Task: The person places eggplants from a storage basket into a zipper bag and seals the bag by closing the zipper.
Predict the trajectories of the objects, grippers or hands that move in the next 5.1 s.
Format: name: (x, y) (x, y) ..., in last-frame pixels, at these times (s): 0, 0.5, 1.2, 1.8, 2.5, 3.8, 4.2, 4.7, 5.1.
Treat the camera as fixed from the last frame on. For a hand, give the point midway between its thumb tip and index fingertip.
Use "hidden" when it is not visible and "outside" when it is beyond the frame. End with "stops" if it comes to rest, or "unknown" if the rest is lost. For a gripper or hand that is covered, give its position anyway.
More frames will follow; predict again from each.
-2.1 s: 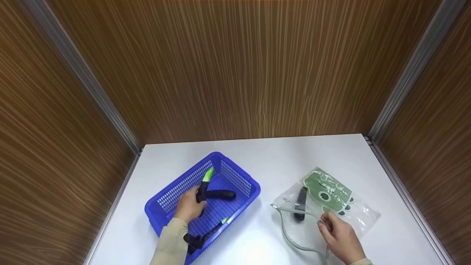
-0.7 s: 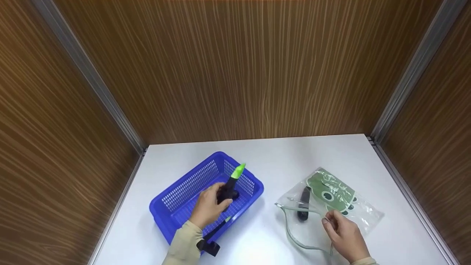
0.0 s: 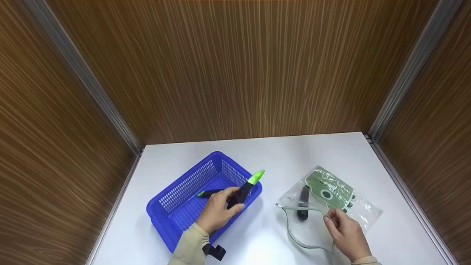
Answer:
dark eggplant with bright green stem: (244, 190) (253, 196) (266, 207) (278, 218) (282, 220) (286, 215) (289, 214) (298, 218) (302, 222)
clear zipper bag with green cartoon print: (327, 205) (327, 204) (326, 205) (324, 205) (322, 206) (320, 205) (318, 205) stops
left hand: (246, 195) (254, 199) (269, 210) (278, 221) (284, 222) (287, 220) (294, 215) (300, 220) (304, 221)
right hand: (330, 215) (330, 214) (327, 212) (324, 211) (322, 211) (319, 210) (317, 210) (314, 211) (313, 211)

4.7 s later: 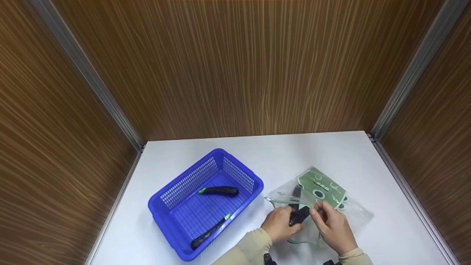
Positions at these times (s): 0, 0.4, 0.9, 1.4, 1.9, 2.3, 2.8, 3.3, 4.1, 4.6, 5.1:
dark eggplant with bright green stem: (300, 216) (304, 220) (308, 220) (309, 219) (304, 211) (304, 206) (303, 202) (302, 199) (302, 198) (302, 201) (302, 204)
left hand: (302, 218) (306, 218) (306, 222) (304, 223) (304, 212) (306, 216) (305, 212) (300, 209) (298, 208) (299, 210) (301, 219)

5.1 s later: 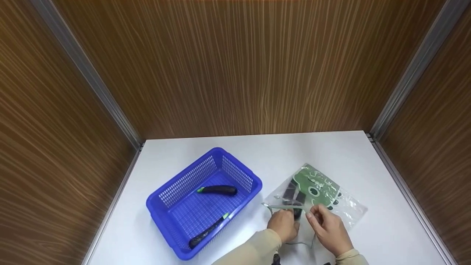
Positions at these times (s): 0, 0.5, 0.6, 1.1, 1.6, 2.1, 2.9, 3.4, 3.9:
clear zipper bag with green cartoon print: (313, 201) (313, 200) (313, 200) (314, 197) (315, 192) (315, 188) (319, 185) stops
left hand: (299, 218) (300, 221) (301, 222) (292, 214) (262, 200) (230, 195) (217, 192) (212, 185) (207, 182)
right hand: (313, 212) (313, 210) (313, 209) (315, 207) (318, 201) (324, 196) (338, 191) stops

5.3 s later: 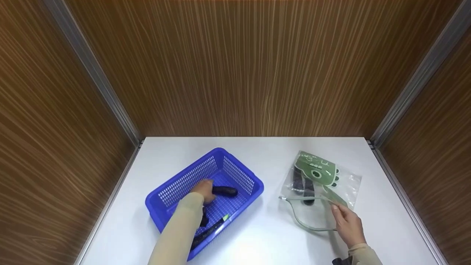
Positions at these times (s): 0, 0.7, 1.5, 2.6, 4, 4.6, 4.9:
dark eggplant with short green stem: (219, 190) (220, 191) (220, 187) (216, 181) (221, 181) (234, 182) (242, 185)
left hand: (217, 187) (213, 194) (212, 193) (215, 189) (222, 189) (233, 190) (241, 194)

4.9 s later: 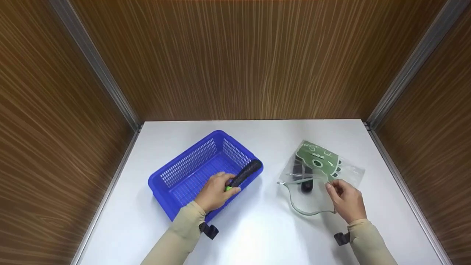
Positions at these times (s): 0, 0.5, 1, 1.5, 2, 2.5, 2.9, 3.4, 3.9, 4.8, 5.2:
dark eggplant with short green stem: (244, 174) (255, 181) (266, 189) (271, 194) (276, 197) (279, 200) (281, 202) (287, 202) (294, 202) (302, 205) (305, 206)
left hand: (242, 181) (252, 187) (262, 195) (267, 199) (270, 202) (273, 205) (275, 207) (281, 207) (289, 208) (296, 209) (297, 210)

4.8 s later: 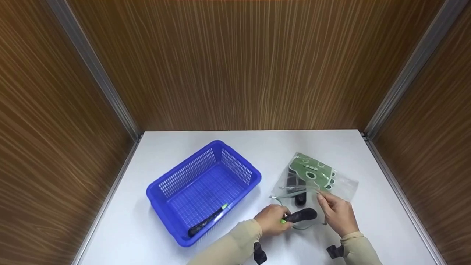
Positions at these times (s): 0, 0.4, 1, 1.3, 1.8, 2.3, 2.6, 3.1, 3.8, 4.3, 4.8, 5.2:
dark eggplant with short green stem: (300, 216) (302, 217) (305, 210) (306, 209) (308, 207) (308, 205) (308, 204) (307, 202) (306, 199) stops
left hand: (294, 219) (295, 220) (301, 218) (304, 214) (304, 213) (305, 215) (306, 213) (307, 207) (304, 207) stops

